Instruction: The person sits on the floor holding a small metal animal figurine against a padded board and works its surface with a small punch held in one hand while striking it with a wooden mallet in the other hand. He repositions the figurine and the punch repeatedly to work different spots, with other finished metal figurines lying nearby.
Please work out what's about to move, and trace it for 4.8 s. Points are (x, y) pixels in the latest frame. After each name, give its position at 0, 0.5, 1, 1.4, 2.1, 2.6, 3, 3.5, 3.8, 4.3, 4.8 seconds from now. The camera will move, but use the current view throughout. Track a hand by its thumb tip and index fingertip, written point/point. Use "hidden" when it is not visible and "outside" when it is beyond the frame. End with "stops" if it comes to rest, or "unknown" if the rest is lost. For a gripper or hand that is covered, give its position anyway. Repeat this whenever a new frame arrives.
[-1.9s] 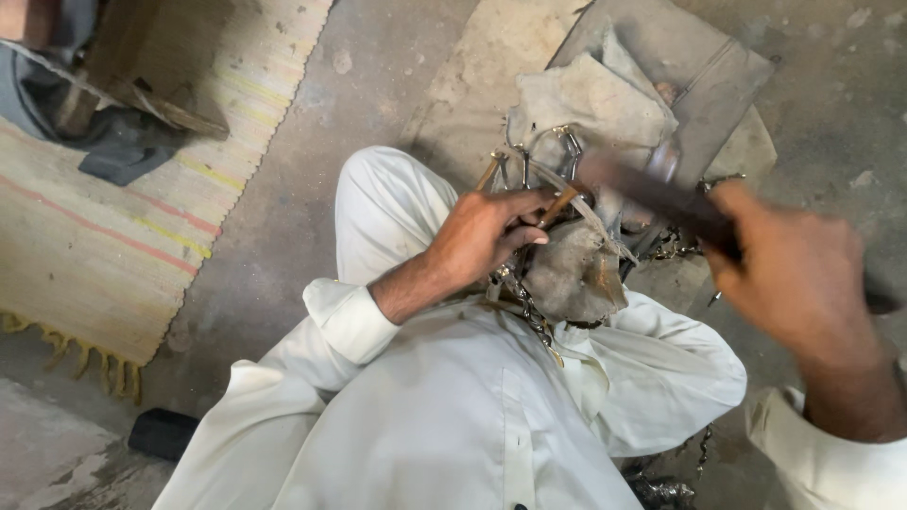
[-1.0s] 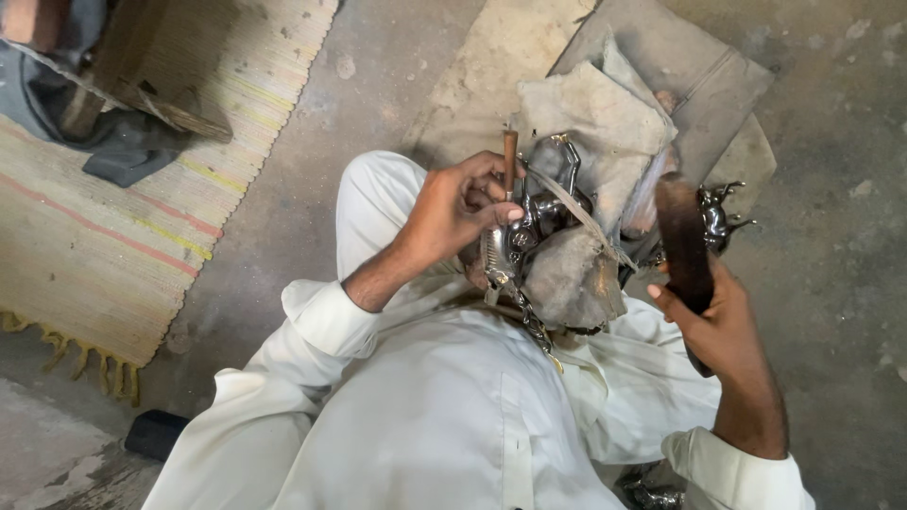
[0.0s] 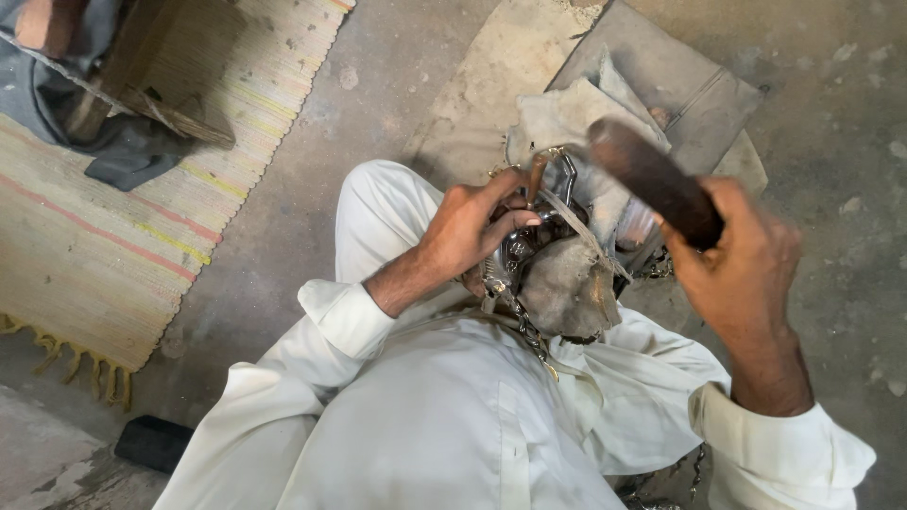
dark wooden mallet: (666, 191) (663, 177) (724, 223) (703, 249) (690, 291) (711, 222) (711, 201) (713, 230) (716, 253) (696, 289) (719, 231)
small wooden-handled punch: (534, 181) (540, 178) (573, 202) (587, 219) (584, 208) (560, 202) (547, 201) (556, 217) (582, 235) (573, 221) (559, 212)
left hand: (535, 219)/(530, 186) (545, 217)/(540, 189) (558, 236)/(556, 204) (561, 251)/(583, 211) (560, 237)/(574, 209) (552, 232)/(549, 200) (545, 236)/(535, 203) (548, 244)/(545, 213) (549, 253)/(577, 227) (545, 242)/(556, 220) (545, 242)/(547, 208)
right hand: (661, 221)/(692, 189) (671, 221)/(687, 178) (714, 252)/(723, 203) (698, 276)/(721, 250) (676, 303)/(691, 276) (702, 240)/(714, 203) (705, 228)/(724, 187) (720, 248)/(740, 206) (714, 278)/(738, 256) (688, 302)/(710, 280) (717, 259)/(726, 218)

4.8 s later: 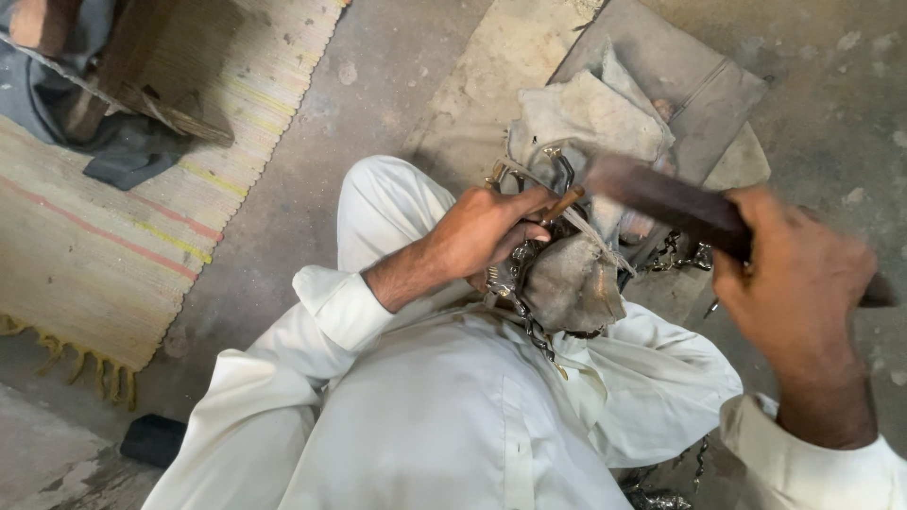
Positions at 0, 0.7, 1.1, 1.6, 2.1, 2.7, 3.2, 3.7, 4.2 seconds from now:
dark wooden mallet: (723, 224) (717, 230) (721, 247) (717, 268) (713, 243) (690, 215) (705, 194) (720, 270) (748, 243)
small wooden-handled punch: (561, 207) (526, 200) (556, 233) (583, 243) (559, 222) (512, 219) (524, 222) (571, 242) (547, 222)
left hand: (547, 237)/(549, 202) (525, 232)/(520, 204) (518, 245)/(553, 217) (522, 246)/(577, 229) (541, 245)/(547, 220) (531, 242)/(514, 218) (525, 247)/(516, 225) (531, 254)/(558, 234) (530, 245)/(535, 223)
right hand: (720, 252)/(730, 210) (715, 251)/(719, 222) (724, 260)/(729, 229) (694, 289)/(727, 266) (716, 262)/(724, 221) (692, 239)/(682, 195) (713, 225)/(725, 187) (721, 292)/(733, 247) (719, 262)/(758, 245)

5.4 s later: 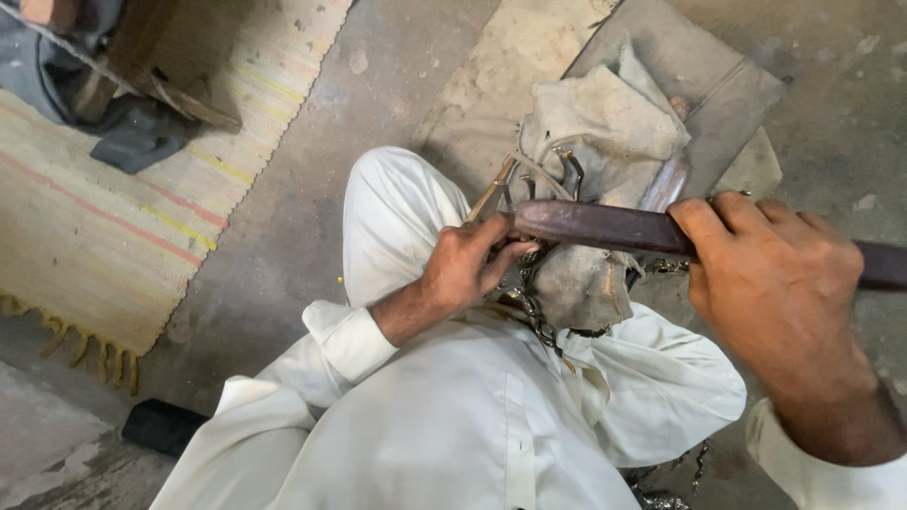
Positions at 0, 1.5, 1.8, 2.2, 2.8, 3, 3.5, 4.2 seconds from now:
dark wooden mallet: (701, 238) (692, 264) (689, 253) (694, 258) (630, 324) (566, 346) (564, 378) (622, 404)
small wooden-handled punch: (513, 232) (532, 226) (530, 235) (526, 233) (520, 230) (530, 211) (512, 153) (530, 156)
left hand: (526, 250)/(507, 232) (529, 252)/(538, 214) (526, 258)/(522, 238) (526, 272)/(514, 258) (567, 233)/(540, 224) (570, 225)/(547, 207) (545, 181)/(526, 162) (562, 186)/(547, 164)
right hand: (707, 259)/(695, 215) (693, 294)/(717, 270) (701, 258)/(708, 224) (683, 258)/(669, 218) (594, 345)/(607, 336) (536, 366)/(550, 351) (557, 385)/(567, 376) (625, 404)/(635, 380)

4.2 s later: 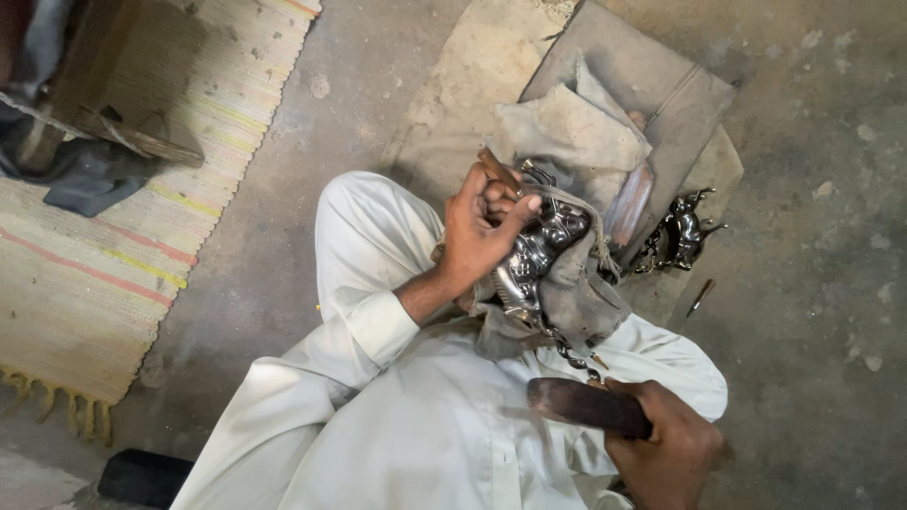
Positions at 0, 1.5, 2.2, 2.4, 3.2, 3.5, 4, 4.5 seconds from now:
dark wooden mallet: (609, 411) (603, 221) (611, 270) (605, 275) (679, 258) (601, 205) (644, 258) (663, 334)
left hand: (533, 199)/(516, 178) (517, 212)/(511, 213) (512, 200)/(506, 212) (512, 198)/(504, 211) (511, 217)/(503, 211) (515, 208)/(504, 208) (517, 208)/(510, 207) (507, 206)/(495, 212)
right hand: (613, 411)/(620, 386) (576, 248)/(592, 234) (559, 312)/(592, 281) (556, 324)/(597, 272) (631, 275)/(642, 242) (568, 236)/(585, 222) (610, 271)/(611, 258) (599, 363)/(617, 331)

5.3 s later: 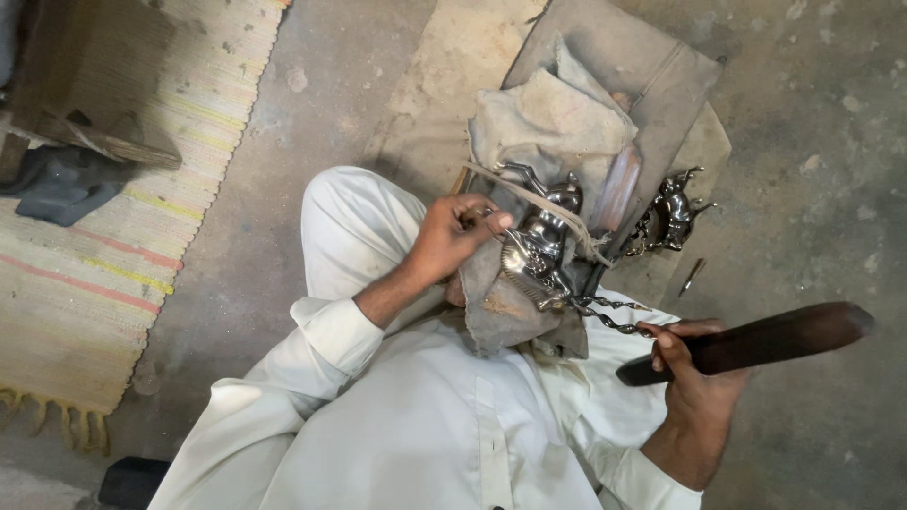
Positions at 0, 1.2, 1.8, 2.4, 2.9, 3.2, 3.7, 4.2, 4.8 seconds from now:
dark wooden mallet: (744, 344) (712, 347) (715, 348) (709, 334) (712, 297) (683, 296) (729, 290) (658, 244) (722, 201)
small wooden-handled punch: hidden hidden hidden (490, 161) (604, 256) (600, 263) (595, 253) (530, 217) (562, 226)
metal antelope figurine: (539, 244) (540, 246) (541, 247) (541, 249) (554, 254) stops
left hand: (511, 223)/(501, 226) (458, 230)/(458, 225) (468, 210)/(467, 193) (498, 208)/(503, 173) (568, 282)/(583, 251) (565, 282)/(583, 259) (564, 277)/(574, 251) (542, 252)/(532, 226) (556, 261)/(557, 228)
right hand: (665, 335)/(681, 333) (642, 322)/(659, 328) (644, 330)/(660, 333) (689, 329)/(680, 313) (669, 325)/(689, 303) (687, 316)/(708, 287) (695, 296)/(720, 277) (661, 280)/(676, 250) (721, 222)/(719, 182)

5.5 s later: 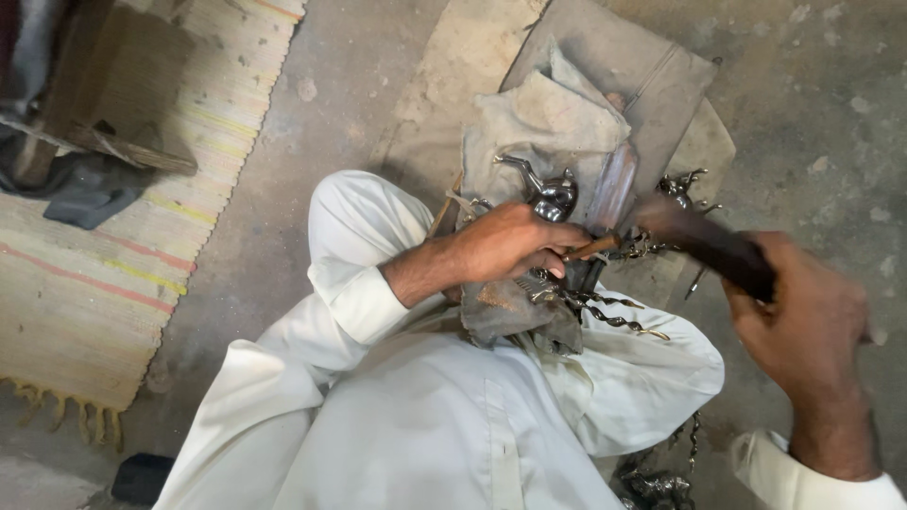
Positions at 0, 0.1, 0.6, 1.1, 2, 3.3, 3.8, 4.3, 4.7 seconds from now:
dark wooden mallet: (730, 258) (764, 272) (718, 289) (706, 260) (728, 220) (708, 269) (722, 226) (718, 212) (725, 251)
small wooden-handled punch: (590, 248) (594, 255) (606, 251) (586, 229) (578, 227) (595, 235) (562, 207) (567, 217) (548, 185)
left hand: (567, 273)/(586, 247) (564, 276)/(587, 254) (575, 275)/(593, 246) (563, 261)/(570, 234) (566, 260)/(571, 233) (569, 261)/(586, 234) (557, 243)/(552, 215) (563, 250)/(554, 220) (558, 222)/(557, 193)
right hand: (724, 276)/(743, 246) (722, 277)/(750, 261) (712, 299)/(734, 283) (705, 281)/(713, 248) (730, 244)/(731, 204) (710, 291)/(718, 262) (719, 244)/(714, 203) (717, 232)/(722, 195) (718, 266)/(716, 224)

